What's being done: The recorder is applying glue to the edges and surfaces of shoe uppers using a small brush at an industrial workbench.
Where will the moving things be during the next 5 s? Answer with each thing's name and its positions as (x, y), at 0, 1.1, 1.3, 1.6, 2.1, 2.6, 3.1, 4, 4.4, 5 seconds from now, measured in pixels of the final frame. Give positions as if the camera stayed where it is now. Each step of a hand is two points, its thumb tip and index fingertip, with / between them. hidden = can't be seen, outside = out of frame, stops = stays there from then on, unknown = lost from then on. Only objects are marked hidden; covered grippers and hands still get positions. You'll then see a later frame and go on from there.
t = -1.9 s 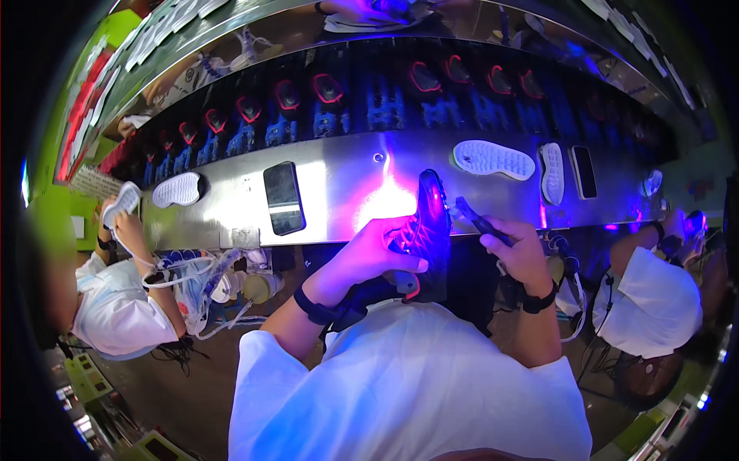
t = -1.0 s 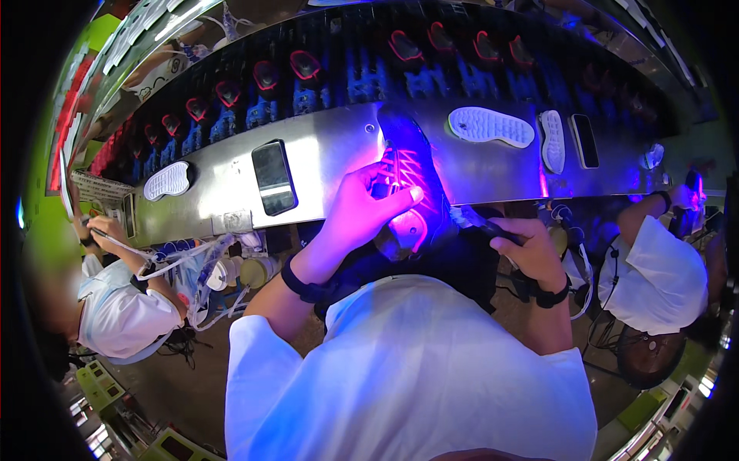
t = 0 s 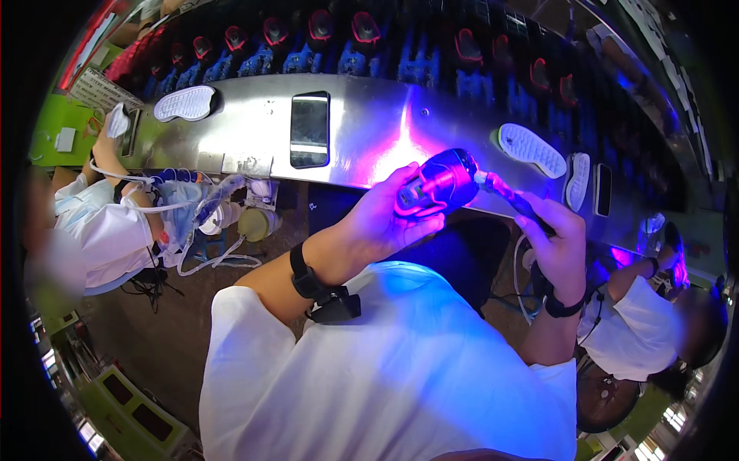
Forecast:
small glue brush: (510, 198) (533, 203) (542, 203) (537, 194) (540, 187) (543, 198) (534, 186) (522, 227) (525, 233) (507, 239)
black shoe upper with red trim: (439, 184) (429, 45) (402, 35) (383, 29) stops
black shoe upper with red trim: (502, 51) (502, 51) (502, 51) (502, 51) (502, 51) (483, 40) (509, 192) (494, 213) (505, 205) (475, 196)
left hand: (412, 168)/(438, 182) (435, 42)/(413, 33) (410, 24)/(392, 17) (454, 21)/(446, 14) (472, 32)/(455, 17) (469, 30)/(458, 26) (471, 187)/(488, 154) (460, 209)/(490, 206) (462, 201)/(501, 182) (440, 189)/(466, 164)
right hand: (518, 222)/(521, 194) (526, 224)/(533, 202) (533, 227)/(541, 206) (527, 214)/(535, 195) (532, 210)/(541, 193) (536, 218)/(547, 200) (533, 206)/(538, 186) (522, 245)/(524, 225) (522, 248)/(523, 229) (503, 257)/(499, 240)

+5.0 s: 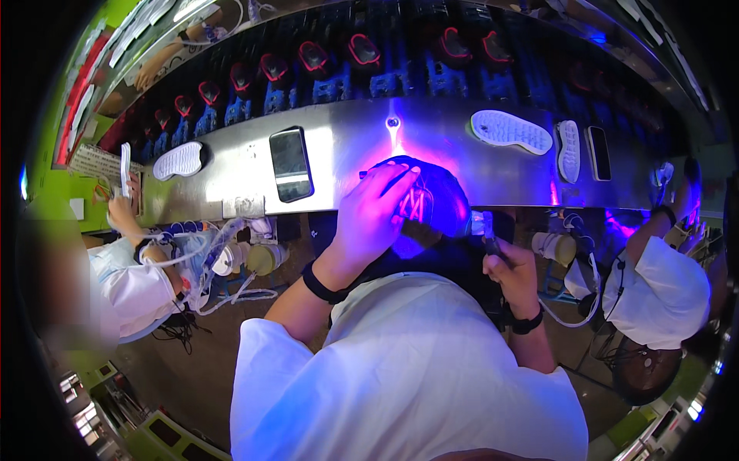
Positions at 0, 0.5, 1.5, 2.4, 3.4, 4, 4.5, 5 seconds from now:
small glue brush: (488, 236) (491, 214) (489, 186) (506, 231) (484, 187) (500, 206) (489, 188) (509, 198)
black shoe upper with red trim: (427, 203) (422, 203) (433, 196) (442, 178) (413, 192) (426, 197) (451, 149) (431, 177)
left hand: (399, 202)/(415, 170) (394, 217)/(400, 179) (435, 235)/(441, 200) (448, 190)/(435, 157) (381, 181)/(415, 190) (403, 183)/(445, 205) (447, 185)/(439, 126) (403, 186)/(421, 174)
right hand: (487, 257)/(482, 239) (497, 236)/(497, 210) (497, 210)/(493, 188) (509, 248)/(504, 228) (498, 206)/(491, 176) (499, 221)/(496, 193) (494, 205)/(497, 183) (517, 221)/(518, 190)

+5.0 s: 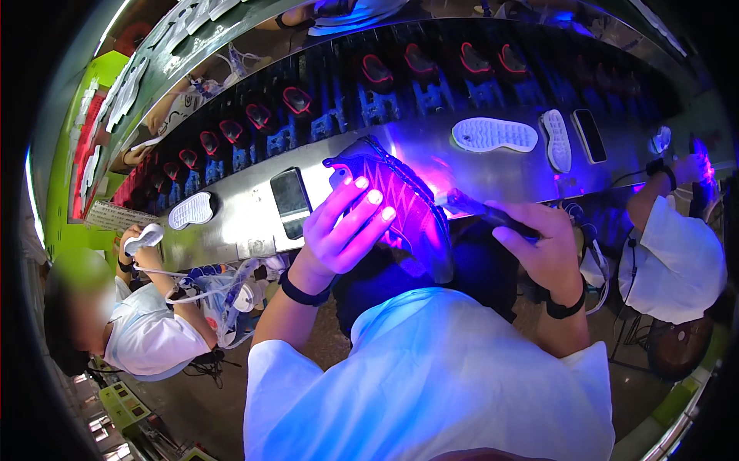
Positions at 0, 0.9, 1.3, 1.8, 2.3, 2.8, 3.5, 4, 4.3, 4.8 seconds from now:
small glue brush: (485, 212) (535, 181) (523, 177) (521, 175) (539, 186) (502, 178) (503, 222) (517, 215) (503, 221) (498, 220)
black shoe upper with red trim: (402, 207) (326, 87) (323, 88) (320, 90) stops
black shoe upper with red trim: (419, 59) (419, 59) (419, 59) (419, 59) (421, 69) (461, 206) (463, 212) (486, 196) (468, 200) (435, 207)
left hand: (379, 220)/(391, 208) (340, 76)/(318, 70) (361, 51)/(354, 44) (395, 44)/(385, 38) (402, 58)/(401, 71) (435, 211)/(433, 183) (432, 222)/(454, 212) (442, 210)/(463, 188) (431, 212)/(446, 183) (409, 220)/(416, 187)
right hand: (497, 234)/(494, 203) (534, 208)/(540, 179) (524, 204)/(527, 178) (521, 199)/(522, 181) (537, 210)/(539, 190) (507, 195)/(505, 172) (508, 241)/(502, 216) (520, 232)/(513, 213) (510, 238)/(501, 220) (501, 238)/(497, 218)

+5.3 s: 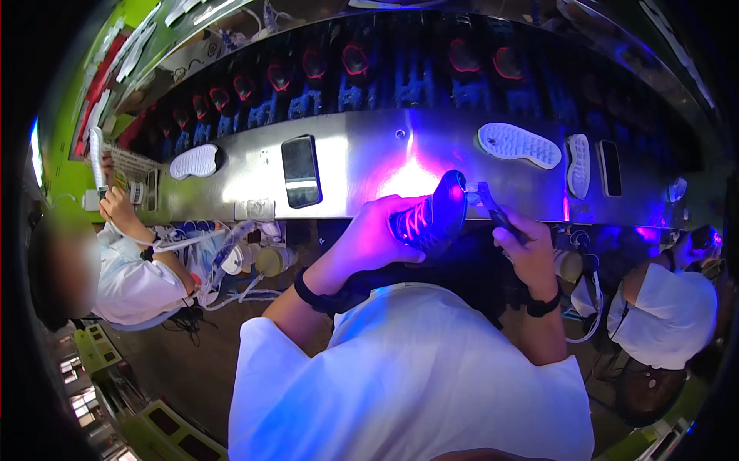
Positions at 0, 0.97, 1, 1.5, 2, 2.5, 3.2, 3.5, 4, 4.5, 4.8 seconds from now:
small glue brush: (497, 212) (482, 206) (481, 207) (502, 243) (501, 219) (478, 204) (510, 191) (525, 171) (507, 212) (534, 197) (536, 187)
black shoe upper with red trim: (433, 216) (425, 220) (424, 219) (416, 188) (421, 208) (397, 214) (426, 189) (477, 197) (426, 180) (354, 65) (346, 65)
left hand: (420, 260)/(429, 205) (423, 233)/(428, 215) (421, 230)/(426, 211) (423, 194)/(419, 190) (404, 181)/(426, 196) (389, 206)/(420, 223) (423, 211)/(434, 173) (457, 248)/(460, 174) (437, 192)/(438, 160) (374, 53)/(368, 56) (404, 37)/(398, 33)
right hand: (494, 234)/(494, 208) (486, 236)/(486, 211) (483, 233)/(483, 208) (502, 264)/(500, 241) (514, 240)/(513, 211) (491, 226)/(484, 195) (509, 213)/(512, 186) (530, 200)/(537, 168) (511, 226)/(513, 202) (529, 224)/(533, 204) (529, 213)/(531, 200)

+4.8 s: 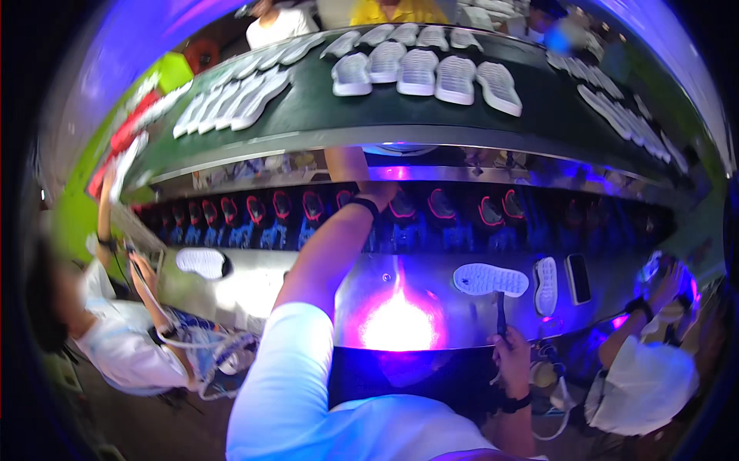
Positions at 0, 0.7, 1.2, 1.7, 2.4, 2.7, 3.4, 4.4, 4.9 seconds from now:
small glue brush: (501, 315) (498, 319) (499, 322) (471, 330) (478, 344) (479, 368) (469, 370) (486, 344) (476, 331)
black shoe upper with red trim: (441, 204) (459, 206) (473, 285) (419, 385) (438, 365) (444, 353) (412, 356) (433, 344) (427, 347)
left hand: (388, 176)/(383, 169) (427, 184)/(416, 172) (413, 267)/(409, 253) (409, 372)/(421, 366) (419, 363)/(439, 362) (423, 353)/(442, 345) (391, 350)/(412, 331) (414, 372)/(425, 338) (426, 377)/(437, 342)
right hand: (495, 337)/(497, 325) (494, 337)/(499, 324) (496, 337)/(499, 325) (471, 347)/(474, 329) (479, 360)/(480, 344) (481, 380)/(478, 367) (468, 383)/(465, 369) (483, 359)/(487, 342) (477, 347)/(476, 333)

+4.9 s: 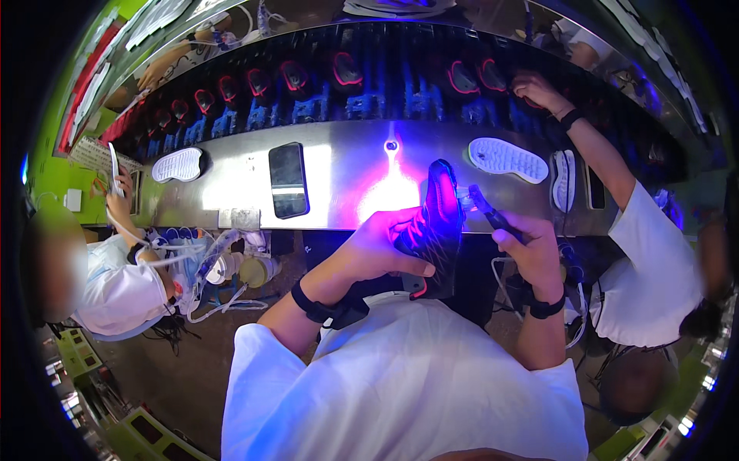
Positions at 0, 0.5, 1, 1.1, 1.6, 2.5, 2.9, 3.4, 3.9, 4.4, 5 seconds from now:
small glue brush: (491, 214) (473, 242) (487, 256) (492, 245) (510, 257) (484, 222) (498, 233) (481, 232) (519, 204) (518, 178) (509, 182)
black shoe upper with red trim: (434, 230) (415, 235) (426, 216) (438, 216) (440, 213) (416, 228) (435, 239) (413, 155) (352, 74) hidden hidden
left hand: (430, 271)/(443, 225) (409, 258)/(416, 234) (424, 237)/(422, 211) (434, 235)/(431, 215) (437, 205)/(441, 210) (392, 215)/(431, 238) (414, 216)/(448, 221) (415, 162)/(409, 127) (368, 55)/(354, 48) (410, 43)/(401, 36) (411, 55)/(400, 44)
right hand: (493, 236)/(490, 217) (471, 256)/(472, 236) (491, 272)/(489, 250) (495, 266)/(494, 246) (511, 277)/(515, 256) (486, 242)/(486, 214) (493, 244)/(497, 221) (487, 248)/(491, 224) (516, 230)/(522, 210) (513, 202)/(518, 184) (505, 205)/(512, 186)

